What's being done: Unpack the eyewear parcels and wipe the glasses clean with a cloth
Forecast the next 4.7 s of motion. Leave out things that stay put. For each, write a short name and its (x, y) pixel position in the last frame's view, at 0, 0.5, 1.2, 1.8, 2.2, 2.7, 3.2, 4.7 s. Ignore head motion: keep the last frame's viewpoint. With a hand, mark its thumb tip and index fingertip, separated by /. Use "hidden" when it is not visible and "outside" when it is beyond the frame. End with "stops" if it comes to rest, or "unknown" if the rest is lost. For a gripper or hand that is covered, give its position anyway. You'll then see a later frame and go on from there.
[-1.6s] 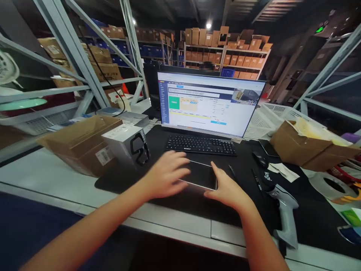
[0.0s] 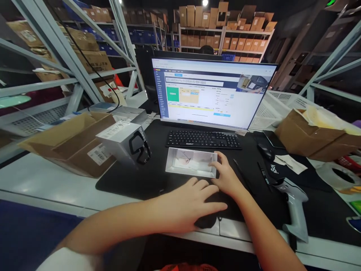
silver inner box tray: (191, 163) (195, 155) stops
black zippered glasses case: (203, 211) (209, 197) (216, 199) (220, 200) (221, 201) (215, 204) (214, 200) (207, 206)
left hand: (200, 226)/(227, 206) (206, 213)/(221, 186) (210, 210)/(230, 186) (209, 214)/(228, 187) (217, 217)/(228, 184) (219, 191)/(228, 189) (215, 186)/(220, 184) (203, 208)/(209, 183)
right hand: (214, 177)/(207, 167) (215, 170)/(213, 165) (232, 194)/(231, 195) (234, 199)/(231, 200) (234, 195)/(240, 210) (214, 192)/(216, 197) (218, 201)/(224, 206) (214, 201)/(213, 202)

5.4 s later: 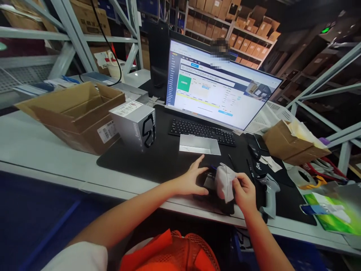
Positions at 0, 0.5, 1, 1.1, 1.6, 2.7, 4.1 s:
black zippered glasses case: (215, 190) (217, 194) (218, 192) (218, 192) (220, 190) (206, 133) (205, 140)
gray drawstring pouch: (225, 182) (289, 153) (253, 155) (260, 157) (294, 169) hidden (238, 155)
left hand: (208, 195)/(210, 169) (207, 198)/(215, 174) (202, 184)/(212, 186) (203, 183)/(214, 183) (208, 183)/(214, 178) (198, 149)/(190, 148) (201, 143)/(205, 129)
right hand: (234, 178)/(232, 179) (288, 154)/(279, 147) (252, 153)/(246, 148) (254, 154)/(250, 149) (281, 164)/(284, 158) unknown

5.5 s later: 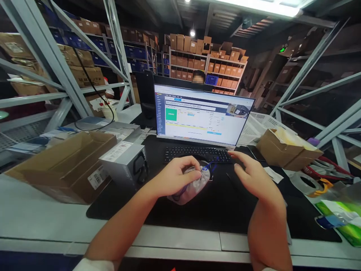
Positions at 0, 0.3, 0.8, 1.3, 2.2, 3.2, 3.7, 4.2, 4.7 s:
gray drawstring pouch: (191, 185) (201, 192) (211, 179) (216, 199) (216, 178) (196, 155) (204, 154) (211, 157) (211, 157)
white protective lens sleeve: hidden hidden hidden hidden hidden (252, 142) (245, 143) (229, 154) (210, 150)
mirrored sports glasses: hidden hidden hidden hidden hidden (252, 142) (247, 142) (231, 154) (210, 150)
left hand: (200, 172)/(198, 172) (210, 176)/(203, 176) (212, 186)/(209, 185) (204, 184)/(192, 184) (211, 177)/(217, 176) (179, 151)/(182, 151) (194, 157)/(191, 162) (197, 160)/(194, 159) (200, 155)/(195, 157)
right hand: (235, 165)/(228, 153) (215, 187)/(206, 182) (214, 181)/(218, 185) (223, 182)/(232, 187) (213, 183)/(213, 180) (274, 141)/(266, 138) (269, 141)/(261, 137) (250, 146)/(246, 149) (242, 145)/(232, 147)

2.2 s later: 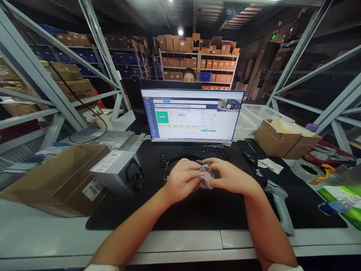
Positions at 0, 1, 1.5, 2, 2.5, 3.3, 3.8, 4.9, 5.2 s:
gray drawstring pouch: (204, 178) (187, 157) (194, 154) (201, 156) stops
white protective lens sleeve: hidden (242, 135) (236, 138) (218, 152) (199, 150) (198, 144) (202, 148) (194, 160) (192, 161)
mirrored sports glasses: hidden (242, 135) (237, 137) (220, 151) (199, 149) (198, 144) (202, 148) (218, 135) (216, 137)
left hand: (201, 178)/(206, 176) (170, 153)/(175, 154) (186, 158)/(184, 163) (189, 161)/(187, 160) (190, 156)/(186, 158) (186, 150)/(181, 154) (184, 150)/(186, 144) (186, 163)/(190, 159) (188, 160)/(189, 166)
right hand: (205, 183)/(206, 180) (264, 132)/(256, 130) (259, 133)/(251, 130) (238, 141)/(235, 144) (229, 141)/(220, 144) (219, 150)/(217, 154) (218, 153)/(220, 157) (242, 137)/(238, 140) (238, 139)/(234, 142)

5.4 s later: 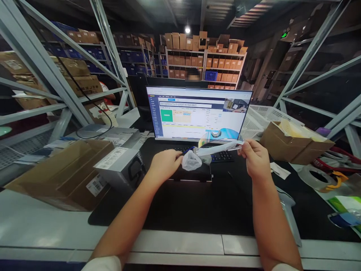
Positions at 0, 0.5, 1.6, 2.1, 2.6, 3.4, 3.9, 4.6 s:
white protective lens sleeve: (191, 160) hidden (183, 161) stops
mirrored sports glasses: (220, 139) (203, 160) (181, 137) (133, 122) (124, 123) (128, 123) (182, 148) (198, 163)
white temple wrapper strip: (219, 148) (212, 166) (222, 162) (241, 151) (175, 159) (181, 158) hidden hidden
left hand: (183, 156)/(183, 155) (199, 178)/(201, 167) (174, 150)/(180, 145) (122, 134)/(131, 131) (109, 136)/(118, 129) (116, 133)/(125, 128) (170, 140)/(177, 151) (196, 175)/(197, 154)
right hand: (243, 142)/(238, 147) (222, 162)/(221, 164) (227, 156)/(229, 163) (231, 142)/(232, 138) (180, 163)/(182, 166) (179, 162)/(181, 160) (203, 144)/(206, 124) (222, 152)/(218, 155)

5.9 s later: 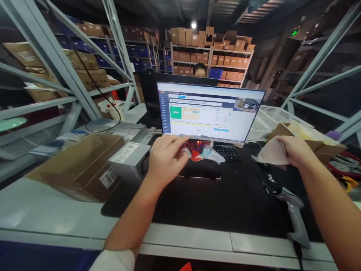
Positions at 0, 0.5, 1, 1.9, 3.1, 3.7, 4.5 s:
mirrored sports glasses: (197, 149) (210, 162) (205, 164) (208, 168) (207, 153) (207, 152) (195, 148)
pale cleaning cloth: hidden hidden (222, 158) (218, 157) (241, 151) (248, 152) (204, 142)
left hand: (181, 149)/(189, 138) (201, 161)/(210, 143) (198, 159)/(208, 150) (204, 165)/(215, 161) (191, 154)/(201, 142) (192, 153)/(202, 145) (187, 148)/(192, 140)

